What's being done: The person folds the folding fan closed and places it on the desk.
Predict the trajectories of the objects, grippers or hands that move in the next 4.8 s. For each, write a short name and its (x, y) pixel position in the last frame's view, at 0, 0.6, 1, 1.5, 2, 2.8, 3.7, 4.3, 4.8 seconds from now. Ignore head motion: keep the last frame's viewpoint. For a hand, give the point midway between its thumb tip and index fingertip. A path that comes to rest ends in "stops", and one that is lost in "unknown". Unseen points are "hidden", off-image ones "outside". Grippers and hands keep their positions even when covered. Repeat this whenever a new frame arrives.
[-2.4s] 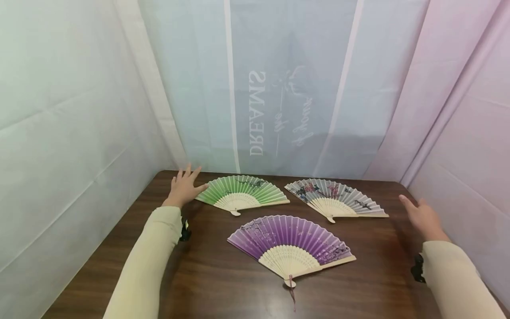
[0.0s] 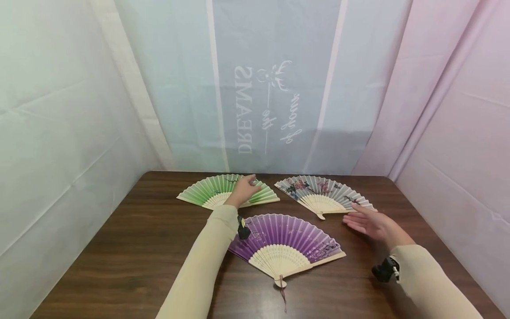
white floral folding fan: (323, 193) (323, 193) (323, 193) (323, 193) (323, 193) (325, 193) (307, 187) (292, 188) (288, 189)
left hand: (262, 181) (271, 184) (275, 185) (279, 184) (280, 185) (280, 181) (255, 178) (239, 179) (237, 184)
right hand: (353, 210) (350, 211) (346, 211) (344, 210) (340, 210) (342, 212) (326, 211) (312, 212) (307, 213)

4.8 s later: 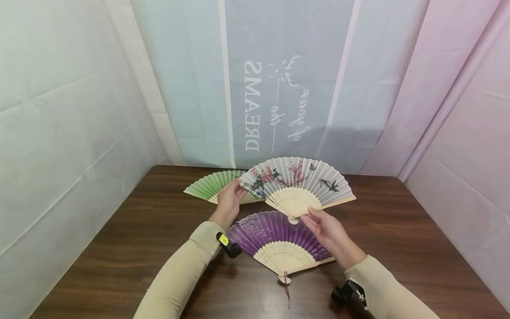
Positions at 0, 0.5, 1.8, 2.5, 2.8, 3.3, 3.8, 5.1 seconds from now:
white floral folding fan: (295, 185) (292, 185) (285, 186) (285, 186) (283, 186) (281, 187) (279, 190) (277, 191)
left hand: (244, 179) (247, 183) (255, 191) stops
right hand: (314, 210) (311, 211) (303, 212) (302, 209) (301, 209) (298, 210) (296, 211) (292, 212)

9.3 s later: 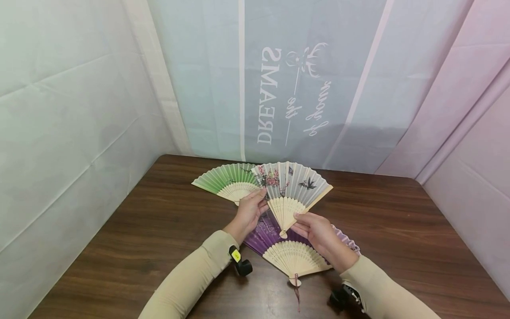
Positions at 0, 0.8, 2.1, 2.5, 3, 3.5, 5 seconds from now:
left hand: (269, 190) (270, 192) (273, 192) (275, 193) (275, 194) (278, 195) (276, 199)
right hand: (299, 217) (297, 219) (296, 220) (296, 220) (295, 222) (296, 222) (290, 228)

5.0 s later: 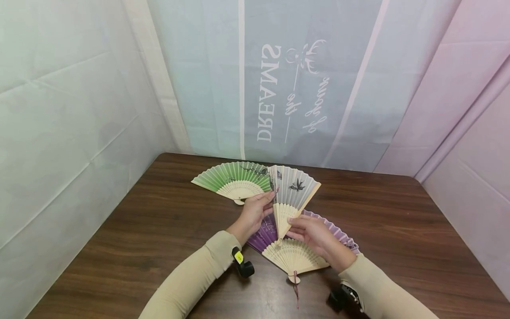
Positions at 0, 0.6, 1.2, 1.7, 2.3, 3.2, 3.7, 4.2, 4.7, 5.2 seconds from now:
left hand: (278, 195) (279, 196) (279, 197) (280, 197) (282, 197) (284, 199) stops

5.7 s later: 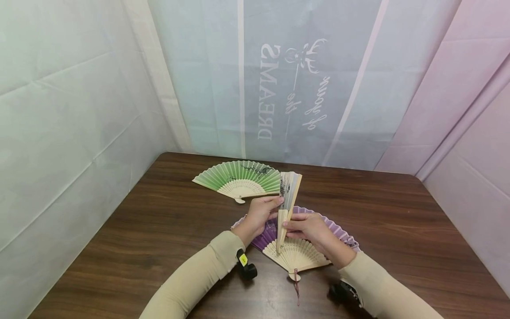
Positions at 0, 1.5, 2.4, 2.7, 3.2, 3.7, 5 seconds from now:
white floral folding fan: (286, 206) (285, 208) (281, 203) (283, 203) (304, 189) (322, 184) (330, 192)
left hand: (288, 200) (289, 199) (283, 191) (284, 191) (305, 189) (324, 193) (332, 203)
right hand: (288, 223) (289, 223) (288, 226) (289, 225) (310, 210) (329, 203) (339, 207)

